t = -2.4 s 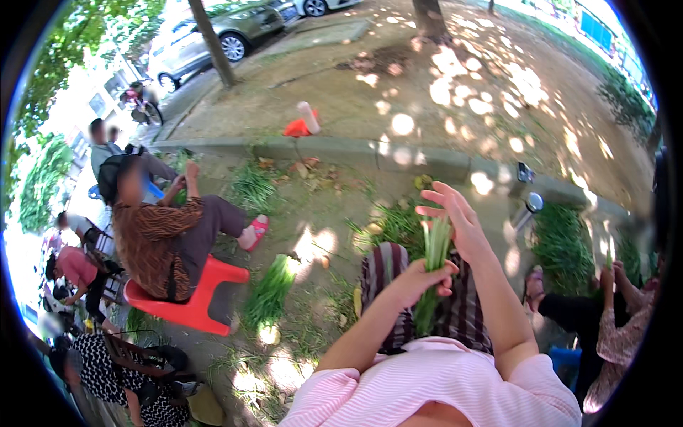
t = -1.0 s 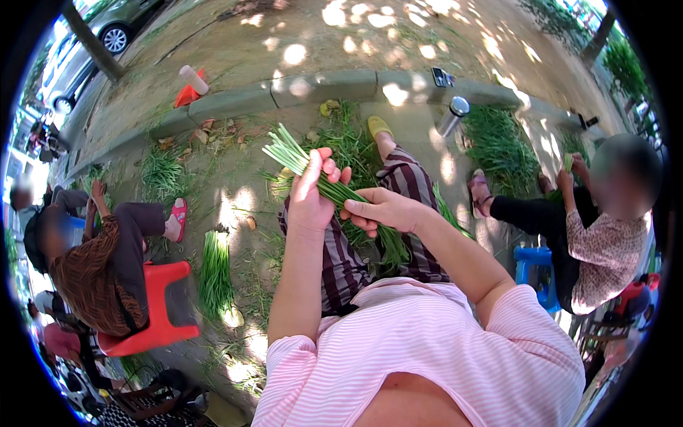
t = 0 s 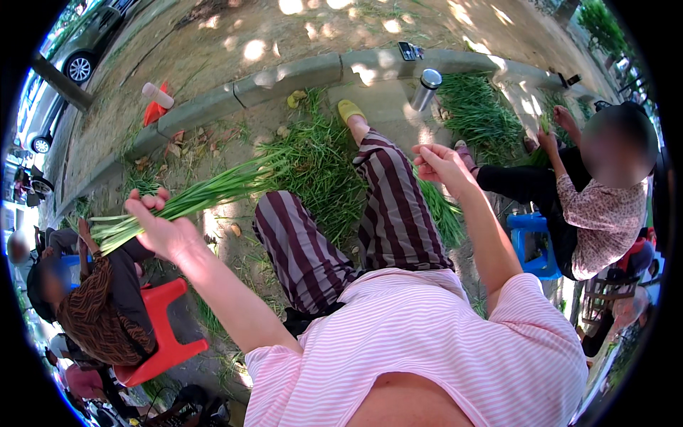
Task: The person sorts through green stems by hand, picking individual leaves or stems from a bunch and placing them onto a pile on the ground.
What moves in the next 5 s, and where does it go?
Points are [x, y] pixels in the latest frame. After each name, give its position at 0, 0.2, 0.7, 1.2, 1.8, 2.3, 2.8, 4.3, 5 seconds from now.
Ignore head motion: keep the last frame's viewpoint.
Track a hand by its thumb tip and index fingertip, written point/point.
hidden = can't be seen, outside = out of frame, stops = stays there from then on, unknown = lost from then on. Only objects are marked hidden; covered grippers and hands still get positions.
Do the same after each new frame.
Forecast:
bunch of green garlic chives: [192, 200] [131, 206] [267, 221] [214, 206] [230, 176] [261, 174] [253, 177] [257, 166] [242, 207]
left hand: [126, 204]/[136, 192] [149, 192]/[150, 186] [278, 208]/[277, 198] [225, 194]/[228, 198] [229, 187]/[222, 177] [260, 176]/[259, 167] [250, 187]/[249, 172] [252, 175]/[251, 159] [187, 198]/[194, 184]
right hand: [423, 148]/[415, 151] [421, 156]/[413, 159] [415, 153]/[407, 156] [440, 162]/[432, 164] [407, 117]/[400, 116] [353, 227]/[360, 232] [321, 193]/[328, 199] [330, 187]/[340, 186] [332, 186]/[331, 185]

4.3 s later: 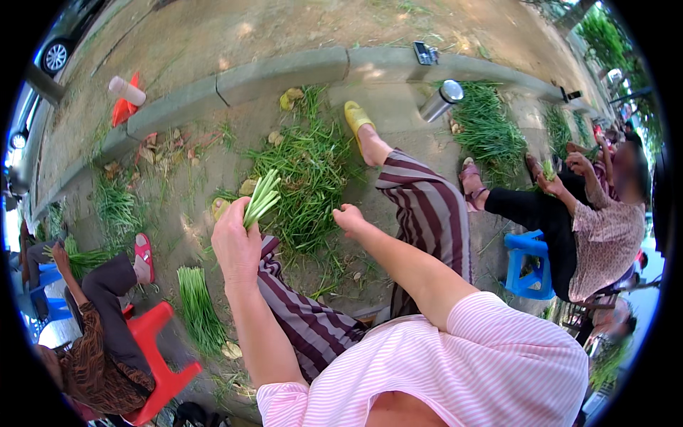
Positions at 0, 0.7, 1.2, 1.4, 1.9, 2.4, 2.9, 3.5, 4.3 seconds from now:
bunch of green garlic chives: [256, 208] [246, 278] [253, 249] [246, 223] [235, 201] [217, 193] [219, 189] [214, 192] [215, 203]
left hand: [249, 221]/[247, 199] [183, 326]/[186, 299] [176, 238]/[184, 230] [177, 209]/[186, 201] [179, 198]/[188, 189] [164, 219]/[168, 206] [165, 213]/[169, 198] [162, 211]/[167, 197] [179, 176]/[191, 169]
right hand: [332, 211]/[342, 207] [347, 227]/[343, 221] [389, 159]/[381, 155] [400, 129]/[392, 123] [293, 165]/[291, 169] [286, 174]/[282, 167] [286, 195]/[285, 182] [281, 189]/[282, 190] [299, 143]/[291, 146]

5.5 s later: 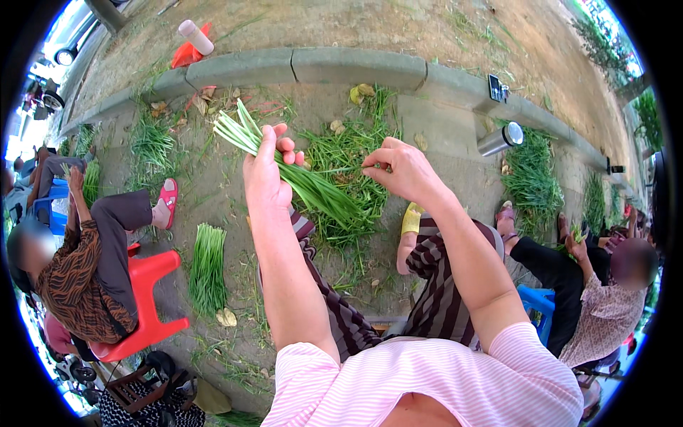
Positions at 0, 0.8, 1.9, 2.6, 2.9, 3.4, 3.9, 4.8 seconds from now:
bunch of green garlic chives: [290, 173] [293, 169] [270, 159] [275, 143] [283, 144] [290, 152] [300, 153] [284, 156]
left hand: [267, 127]/[282, 127] [233, 137]/[254, 127] [203, 165]/[216, 150] [191, 172]/[198, 154] [193, 168]/[200, 150] [189, 166]/[196, 145] [189, 164]/[198, 142] [194, 163]/[204, 144]
right hand: [371, 172]/[371, 165] [391, 130]/[385, 138] [394, 147]/[394, 146] [408, 116]/[399, 112] [427, 105]/[419, 101] [403, 123]/[394, 129] [417, 112]/[403, 109] [413, 125]/[416, 119]

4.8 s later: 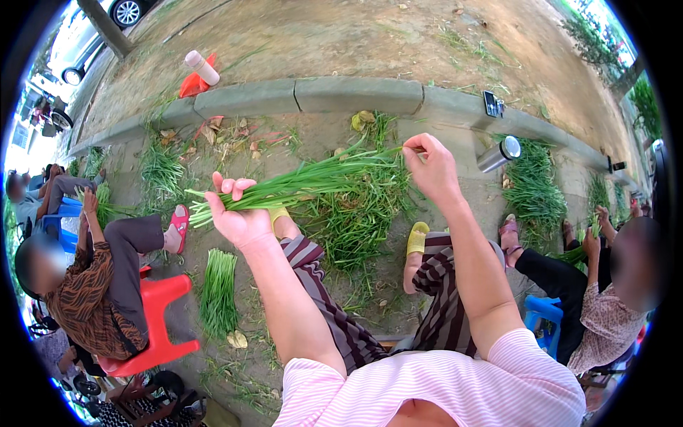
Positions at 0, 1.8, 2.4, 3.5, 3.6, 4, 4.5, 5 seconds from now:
bunch of green garlic chives: [290, 186] [294, 193] [282, 197] [360, 201] [353, 198] [314, 194] [289, 198] [306, 203]
single green chive stalk: hidden hidden hidden [377, 168] [378, 165] [404, 152] [417, 139] [420, 143]
left hand: [206, 192]/[215, 175] [208, 185]/[218, 167] [232, 170]/[248, 157] [374, 172]/[384, 170] [365, 168]/[377, 164] [307, 159]/[317, 155] [273, 161]/[279, 158] [308, 164]/[307, 162]
right hand: [408, 151]/[411, 145] [393, 164]/[392, 157] [410, 144]/[405, 142] [383, 154]/[372, 162] [384, 149]/[372, 156] [438, 120]/[424, 119] [483, 116]/[471, 113] [485, 117]/[473, 112]

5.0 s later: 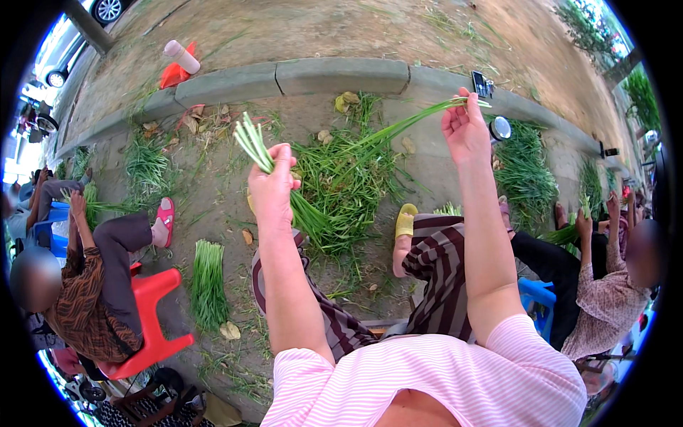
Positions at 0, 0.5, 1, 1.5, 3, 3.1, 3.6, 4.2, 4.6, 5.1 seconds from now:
bunch of green garlic chives: [286, 190] [308, 191] [300, 188] [297, 188] [290, 188] [290, 187] [287, 192] [325, 183] stops
single green chive stalk: [406, 124] [397, 128] [395, 124] [390, 119] [379, 127] [379, 127] [378, 122] [358, 160] [351, 163] [351, 164]
thin green chive stalk: hidden hidden hidden hidden [414, 163] [415, 160] [410, 148] [389, 141] [380, 147] [382, 147]
left hand: [287, 149]/[286, 147] [325, 165]/[319, 156] [314, 158]/[315, 152] [309, 154]/[308, 148] [295, 150]/[293, 145] [296, 152]/[294, 148] [294, 156]/[293, 152] [346, 155]/[344, 153] stops
right hand: [475, 96]/[462, 91] [471, 97]/[457, 91] [461, 95]/[447, 91] [453, 96]/[440, 92] [441, 94]/[428, 98] [442, 95]/[427, 99] [443, 96]/[426, 94] [361, 125]/[357, 139] [353, 134]/[346, 145] [355, 136]/[351, 147]

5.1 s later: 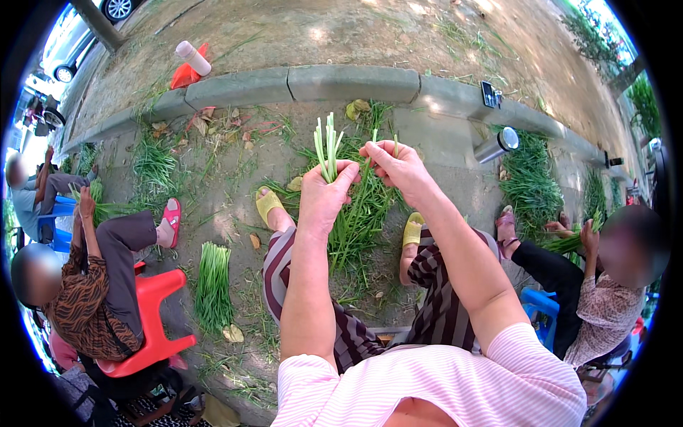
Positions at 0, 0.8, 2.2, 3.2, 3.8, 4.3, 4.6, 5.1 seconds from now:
bunch of green garlic chives: [334, 192] [340, 192] [345, 186] [350, 194] [325, 194] [306, 195] stops
single green chive stalk: [365, 173] [365, 169] [370, 167] [373, 172] [342, 184] [326, 183] [328, 186] [333, 189]
thin green chive stalk: [395, 157] [391, 156] [398, 152] [399, 151] [393, 154] [383, 171] [385, 171] [378, 173]
left hand: [358, 166]/[357, 166] [363, 172]/[361, 170] [368, 167]/[366, 166] [369, 166]/[368, 165] [336, 153]/[331, 156] [286, 147]/[289, 151] [285, 146]/[285, 151] [300, 146]/[295, 152]
right hand: [370, 145]/[365, 156] [367, 142]/[361, 152] [379, 138]/[368, 149] [377, 138]/[367, 150] [369, 144]/[359, 155] [357, 175]/[352, 190] [354, 185]/[355, 190] [350, 193]/[349, 188]

